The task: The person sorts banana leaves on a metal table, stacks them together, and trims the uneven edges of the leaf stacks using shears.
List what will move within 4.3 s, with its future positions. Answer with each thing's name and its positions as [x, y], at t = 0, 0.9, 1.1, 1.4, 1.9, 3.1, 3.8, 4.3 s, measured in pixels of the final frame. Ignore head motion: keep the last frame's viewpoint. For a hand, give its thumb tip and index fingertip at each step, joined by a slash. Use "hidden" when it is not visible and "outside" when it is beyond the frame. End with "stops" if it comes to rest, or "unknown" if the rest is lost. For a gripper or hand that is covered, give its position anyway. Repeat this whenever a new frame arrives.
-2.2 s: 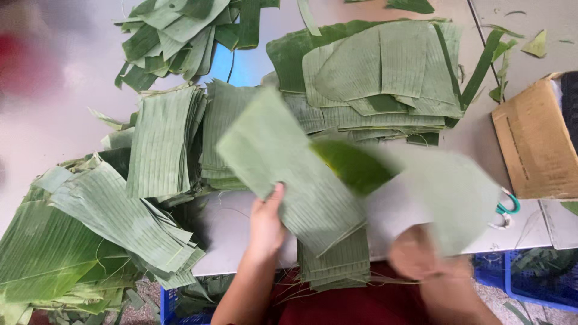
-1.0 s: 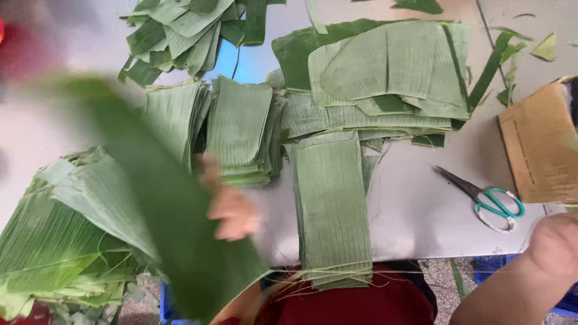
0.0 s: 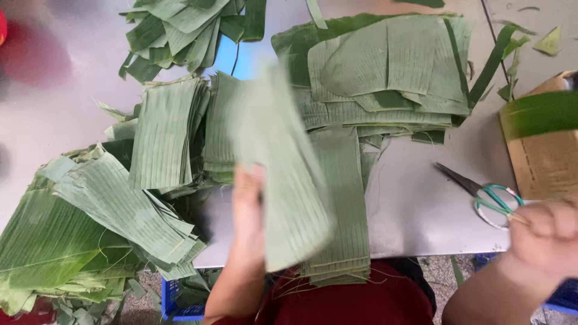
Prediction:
broad banana leaf piece: [284, 172] [261, 176] [290, 188] [328, 203] [325, 192] stops
long banana leaf piece: hidden hidden hidden hidden hidden [255, 202] [62, 221] [102, 233]
left hand: [260, 171]/[260, 151] [232, 179]/[238, 164] [301, 202]/[302, 188] [328, 213]/[332, 207] [284, 203]/[293, 208] [258, 203]/[253, 183] [99, 217]/[42, 234] [261, 203]/[248, 182]
right hand: outside [427, 200]/[434, 216] [461, 208]/[454, 219] [367, 240]/[363, 234] [564, 170]/[556, 163] [538, 180]/[524, 166] [346, 161]/[345, 150] [388, 89]/[401, 83]

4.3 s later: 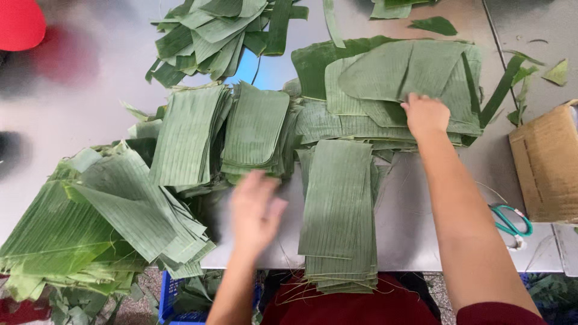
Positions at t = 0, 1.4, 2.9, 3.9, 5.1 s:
rounded banana leaf piece: [402, 72] [367, 167] [368, 194] [339, 180] [342, 189]
pale banana leaf piece: hidden [426, 79] [426, 79] [426, 79] [402, 89]
left hand: [278, 204]/[267, 183] [329, 195]/[337, 177] [322, 220]/[331, 203] [360, 251]/[360, 205] [361, 226]/[346, 177]
right hand: [402, 106]/[414, 102] [390, 209]/[384, 192] [384, 198]/[379, 183] [359, 181]/[373, 155] [413, 134]/[416, 127]

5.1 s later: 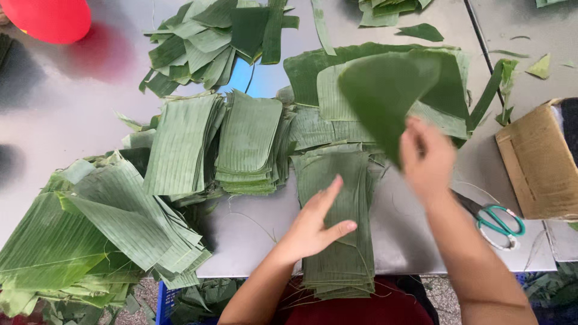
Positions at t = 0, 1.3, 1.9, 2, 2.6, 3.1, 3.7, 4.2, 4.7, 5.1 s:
stack of banana leaves with stringy edges: [336, 224] [336, 224] [336, 224] [336, 224] [336, 224] [336, 224] [337, 226] [348, 223] [353, 222] [353, 225]
pale banana leaf piece: [387, 95] [115, 197] [110, 221] [106, 224] [103, 241] [118, 247] stops
narrow banana leaf piece: hidden [418, 172] [332, 214] [332, 214] [332, 214] hidden hidden hidden hidden hidden
short banana leaf piece: hidden [441, 82] [441, 82] [441, 82] [445, 82] [333, 190] [332, 206] hidden hidden hidden
left hand: [352, 230]/[337, 182] [159, 215]/[167, 214] [125, 237]/[66, 250] [123, 236]/[70, 240] [151, 212]/[137, 209] [321, 193]/[317, 169] [325, 218]/[297, 192] [334, 226]/[305, 192] [346, 245]/[327, 209] [338, 245]/[334, 212]
right hand: [401, 138]/[404, 131] [408, 175]/[409, 165] [387, 165]/[401, 146] [407, 145]/[418, 131] [449, 95]/[451, 99] [355, 221]/[351, 213] [355, 215]/[371, 190] [351, 221]/[374, 193] [350, 223]/[373, 194] [347, 226]/[362, 189]

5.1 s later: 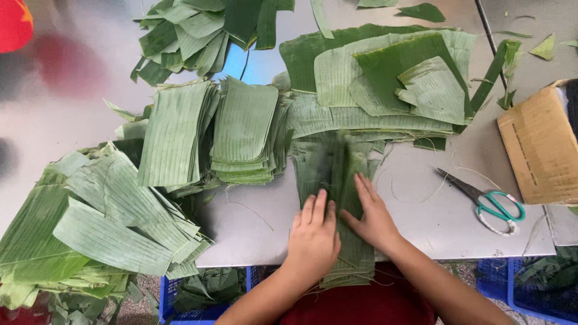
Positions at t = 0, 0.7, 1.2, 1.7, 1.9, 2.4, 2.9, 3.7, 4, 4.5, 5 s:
teal-handled shears: [482, 199] [482, 199] [482, 199] [482, 199] [482, 199] [482, 199] [482, 199] [482, 199] [481, 197] [426, 227] [355, 227]
stack of banana leaves with stringy edges: [350, 212] [355, 231] [351, 183] [375, 155] [363, 150] [360, 161] [350, 185] [340, 168] [295, 156] [319, 204] [294, 236]
left hand: [335, 232]/[331, 199] [310, 227]/[336, 199] [343, 204]/[329, 163] [347, 172]/[334, 141] [342, 182]/[336, 155] [335, 198]/[334, 172] [339, 197]/[343, 169] [324, 177]/[320, 162] [291, 166]/[291, 153] [300, 199]/[301, 183] [278, 236]/[284, 218]
right hand: [345, 214]/[360, 176] [391, 210]/[364, 200] [359, 196]/[358, 160] [363, 173]/[363, 153] [352, 171]/[354, 156] [354, 190]/[358, 170] [352, 194]/[358, 166] [362, 206]/[369, 178] [492, 205]/[499, 199] [413, 236]/[421, 221] [366, 237]/[367, 221]

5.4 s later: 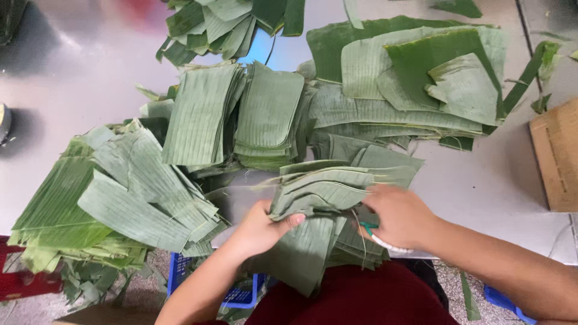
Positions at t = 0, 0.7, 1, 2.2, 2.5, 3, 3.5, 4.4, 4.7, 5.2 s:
teal-handled shears: [364, 226] [342, 222] [308, 227] [362, 174] [469, 175] [479, 205] [470, 196] [473, 198] [465, 192] [461, 187]
stack of banana leaves with stringy edges: [305, 230] [283, 246] [272, 255] [235, 276] [239, 174] [275, 124] [166, 79] [204, 127] [208, 127] [200, 125]
stack of rectangular banana leaves: [384, 176] [384, 176] [384, 176] [384, 176] [384, 176] [384, 176] [384, 176] [384, 176] [384, 176] [365, 200]
left hand: [301, 221]/[301, 211] [292, 229]/[298, 209] [282, 235]/[290, 218] [247, 261]/[257, 239] [223, 139]/[222, 118] [273, 98]/[270, 71] [95, 36]/[92, 23] [199, 97]/[176, 106] [192, 92]/[176, 100] [328, 197]/[313, 181]
right hand: [361, 230]/[373, 208] [340, 228]/[338, 211] [321, 229]/[320, 213] [359, 192]/[381, 180] [460, 190]/[485, 193] [483, 218]/[498, 203] [478, 216]/[493, 200] [477, 214]/[493, 198] [468, 206]/[479, 189] [396, 198]/[399, 182]

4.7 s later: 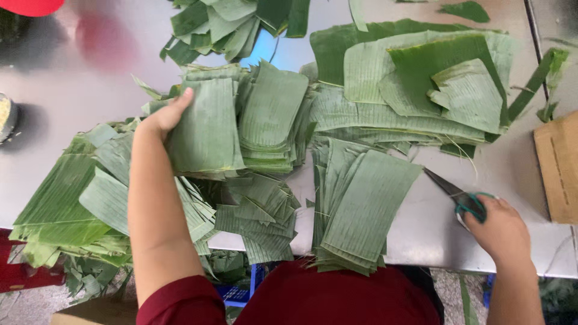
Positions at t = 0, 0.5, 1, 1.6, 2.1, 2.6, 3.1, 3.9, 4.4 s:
stack of rectangular banana leaves: [363, 206] [360, 206] [356, 208] [345, 213] stops
stack of round-cornered banana leaves: [273, 116] [273, 116] [273, 116] [273, 116] [272, 117] [305, 100] [375, 146] [324, 63] [271, 117]
left hand: [190, 91]/[175, 98] [323, 201]/[309, 184] [343, 219]/[323, 191] [322, 204]/[316, 193] [275, 191]/[258, 175] [320, 154]/[298, 121] [352, 174]/[338, 135] [280, 147]/[258, 131] [295, 175]/[279, 163]
right hand: [466, 214]/[479, 197] [393, 204]/[397, 188] [369, 211]/[395, 185] [365, 190]/[381, 170] [274, 178]/[266, 130] [330, 120]/[339, 101] [381, 174]/[401, 130] [339, 69]/[327, 71] [280, 119]/[281, 116]

